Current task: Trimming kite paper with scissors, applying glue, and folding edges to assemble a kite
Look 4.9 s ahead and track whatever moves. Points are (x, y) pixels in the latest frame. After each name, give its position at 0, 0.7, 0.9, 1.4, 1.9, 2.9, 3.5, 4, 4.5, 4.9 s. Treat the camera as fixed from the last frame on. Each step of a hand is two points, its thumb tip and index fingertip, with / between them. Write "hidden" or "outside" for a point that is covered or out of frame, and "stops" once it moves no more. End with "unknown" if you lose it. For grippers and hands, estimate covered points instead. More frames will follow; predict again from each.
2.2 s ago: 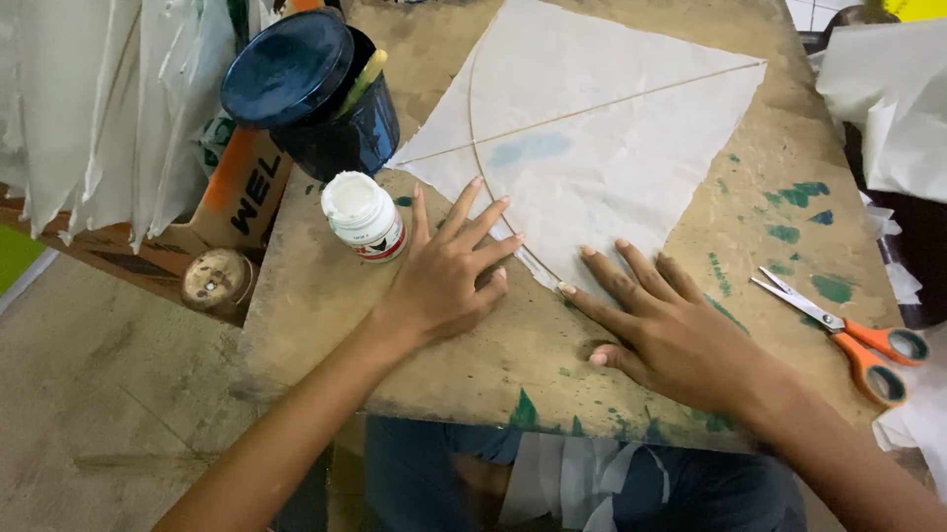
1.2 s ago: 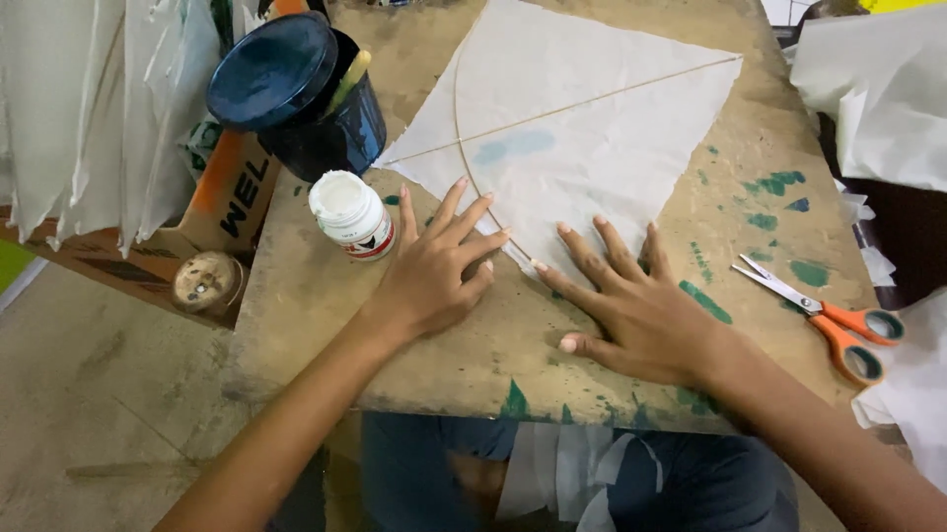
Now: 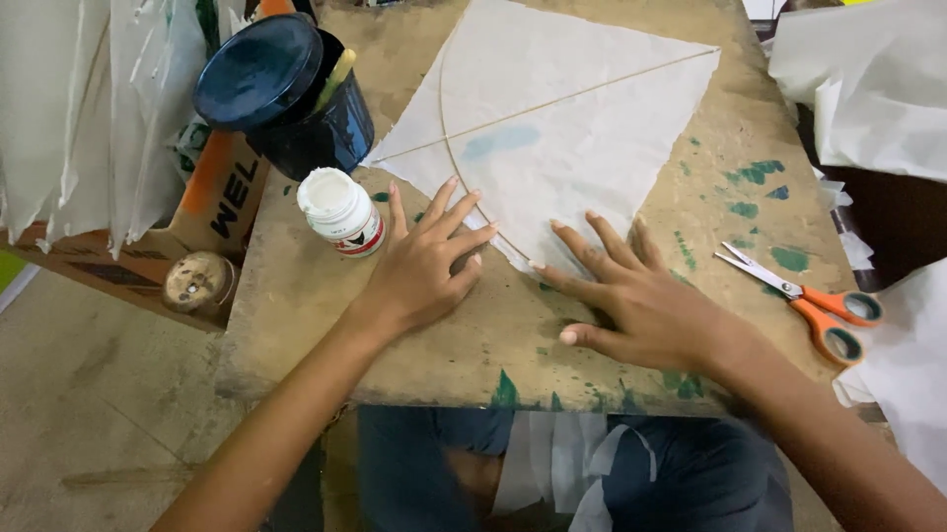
small white glue jar: (342, 214) (342, 214) (342, 214) (342, 214) (342, 214) (342, 214) (357, 210) (364, 210) (398, 230) (409, 239)
left hand: (474, 256)/(497, 234) (475, 256)/(500, 235) (474, 257)/(499, 235) (475, 258)/(499, 237) (475, 256)/(499, 237) (439, 242)/(458, 217) (313, 174)/(349, 158) (311, 169)/(348, 165) (363, 202)/(399, 194) (391, 225)/(416, 203)
right hand: (560, 337)/(535, 267) (611, 346)/(575, 286) (632, 354)/(598, 296) (571, 331)/(545, 269) (622, 340)/(595, 307) (524, 274)/(497, 215) (392, 260)/(343, 200) (430, 255)/(395, 212) (439, 295)/(408, 237) (428, 316)/(436, 270)

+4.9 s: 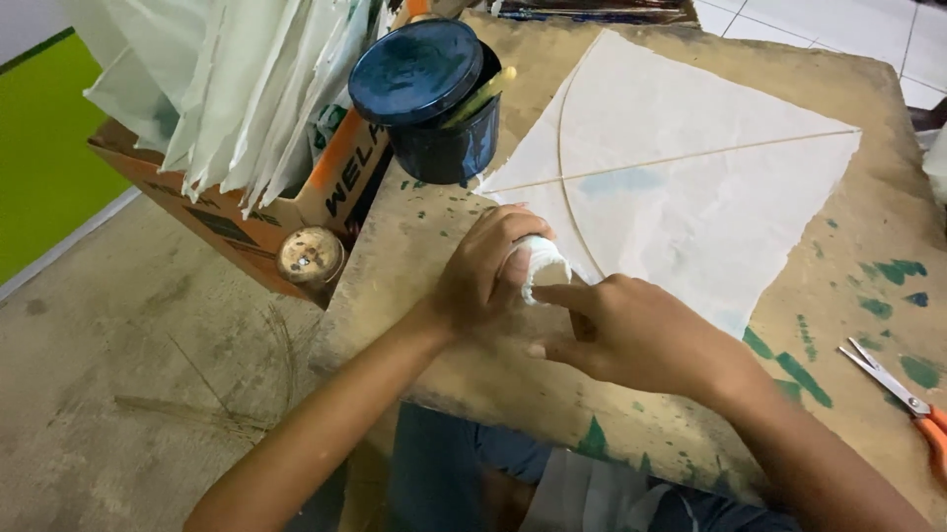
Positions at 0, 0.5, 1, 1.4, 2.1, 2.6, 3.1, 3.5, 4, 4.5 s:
small white glue jar: (536, 269) (513, 243) (497, 229) stops
left hand: (526, 254)/(548, 234) (476, 216)/(506, 195) (481, 200)/(473, 183) (697, 305)/(704, 300) (646, 305)/(663, 284) (645, 292)/(671, 265) (633, 285)/(646, 264) (624, 275)/(635, 245) (618, 275)/(639, 234) (612, 247)/(623, 216)
right hand: (535, 348)/(542, 301) (573, 317)/(546, 267) (746, 305)/(654, 280) (710, 390)/(691, 335) (688, 421)/(669, 355) (710, 406)/(703, 332) (673, 418)/(661, 344) (658, 402)/(642, 331) (738, 451)/(713, 382) (661, 379)/(660, 301)

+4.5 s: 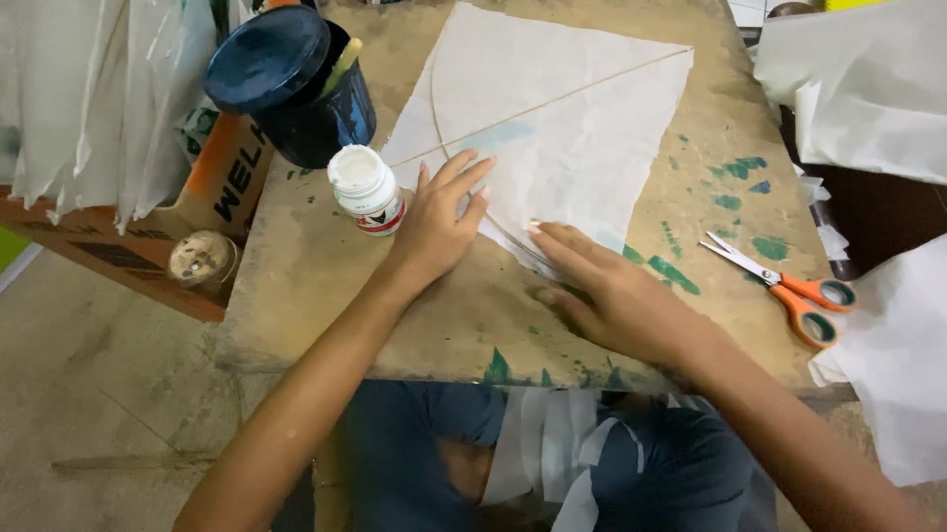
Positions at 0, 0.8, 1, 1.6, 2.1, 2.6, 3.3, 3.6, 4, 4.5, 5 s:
left hand: (487, 191)/(494, 162) (416, 210)/(434, 183) (464, 241)/(472, 218) (587, 272)/(603, 258) (575, 271)/(591, 257) (556, 266)/(582, 232) (559, 255)/(588, 235) (571, 240)/(588, 239) (562, 238)/(572, 242) (562, 242)/(578, 227) (567, 238)/(582, 222)
right hand: (544, 297)/(524, 224) (646, 304)/(637, 209) (626, 310)/(611, 231) (641, 295)/(632, 243) (633, 306)/(633, 242) (635, 298)/(632, 235) (669, 261)/(671, 212) (670, 261)/(668, 220) (657, 280)/(650, 251) (646, 280)/(640, 241) (654, 274)/(644, 233)

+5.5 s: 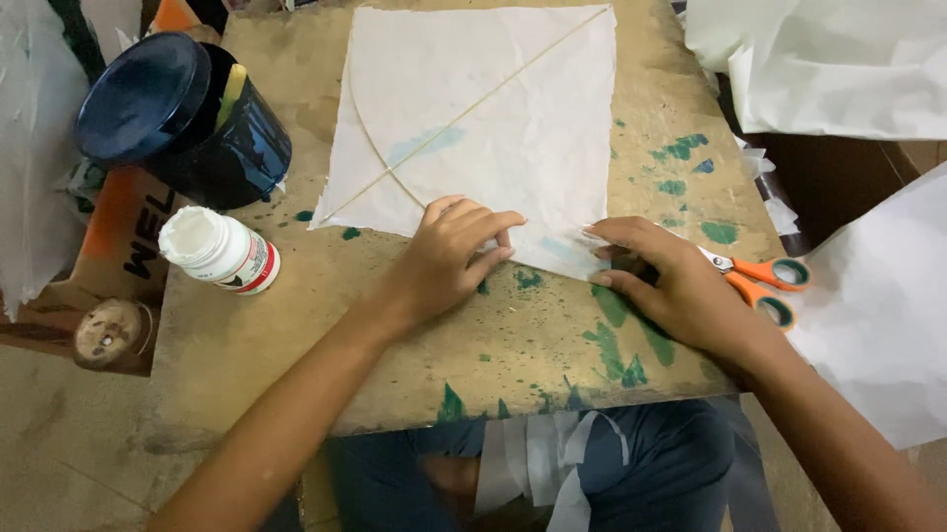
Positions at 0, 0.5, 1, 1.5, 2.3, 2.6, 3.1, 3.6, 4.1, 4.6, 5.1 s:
left hand: (509, 252)/(525, 223) (503, 249)/(521, 212) (477, 263)/(489, 224) (479, 236)/(495, 212) (476, 228)/(481, 196) (460, 225)/(465, 191) (443, 244)/(457, 210) (462, 258)/(493, 222) (453, 259)/(476, 191) (451, 245)/(463, 210) (457, 258)/(470, 233)
right hand: (605, 278)/(584, 235) (602, 274)/(585, 238) (604, 273)/(582, 243) (539, 265)/(527, 215) (553, 263)/(543, 203) (548, 255)/(531, 206) (560, 265)/(548, 201) (572, 267)/(547, 216) (518, 255)/(511, 195) (555, 250)/(536, 190) (541, 246)/(529, 203)

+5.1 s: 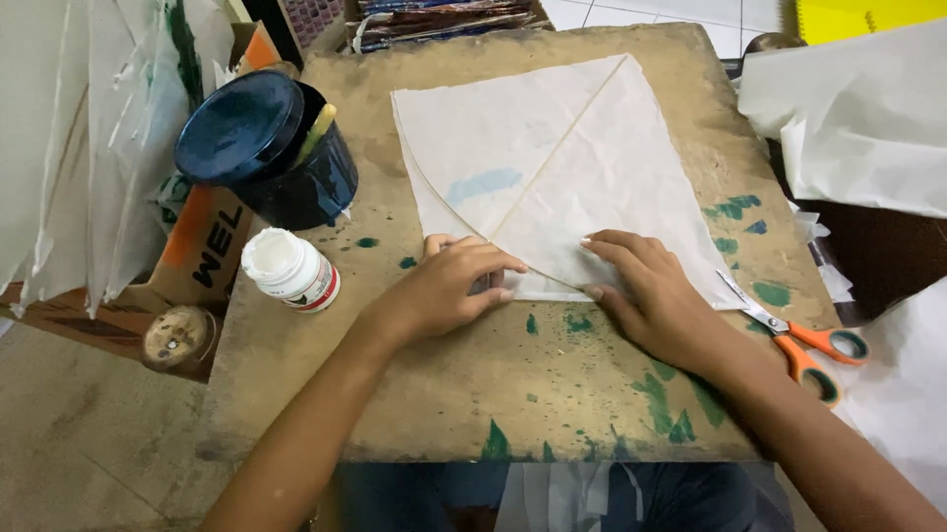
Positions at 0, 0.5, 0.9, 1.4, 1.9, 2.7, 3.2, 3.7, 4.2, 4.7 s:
white paper kite with bamboo frame: (550, 183) (553, 180) (567, 177) (573, 178) (572, 179) stops
left hand: (510, 295)/(523, 272) (500, 287)/(522, 252) (508, 291)/(512, 246) (489, 282)/(513, 249) (517, 289)/(520, 247) (506, 270)/(517, 234) (533, 279)/(519, 224) (499, 248)/(500, 208) (468, 282)/(479, 246) (461, 291)/(460, 248)
right hand: (592, 291)/(582, 248) (589, 289)/(589, 236) (601, 284)/(599, 231) (603, 282)/(597, 235) (590, 282)/(593, 236) (586, 287)/(590, 237) (582, 284)/(590, 230) (594, 285)/(597, 229) (552, 321)/(528, 275) (537, 293)/(518, 251)

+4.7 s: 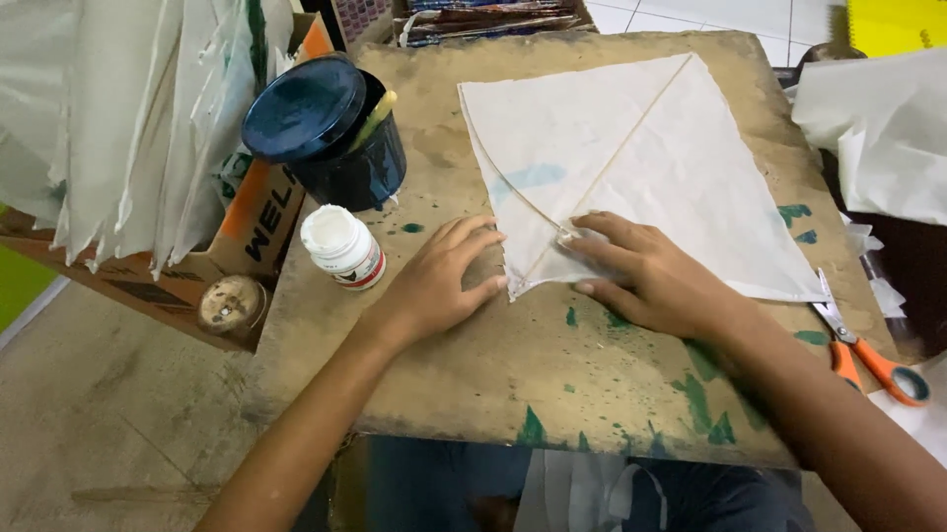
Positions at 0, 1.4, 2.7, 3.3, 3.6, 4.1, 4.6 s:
small white glue jar: (343, 248) (343, 248) (343, 248) (343, 248) (343, 248) (343, 248) (387, 255)
left hand: (504, 279)/(504, 238) (500, 269)/(511, 253) (534, 287)/(528, 289) (486, 244)/(479, 244) (394, 234)/(409, 218) (270, 232)/(293, 239) (352, 200)/(367, 206)
right hand: (579, 287)/(562, 244) (553, 339)/(531, 293) (550, 351)/(532, 304) (569, 326)/(550, 273) (527, 321)/(496, 265) (371, 289)/(343, 236) (427, 307)/(404, 267)

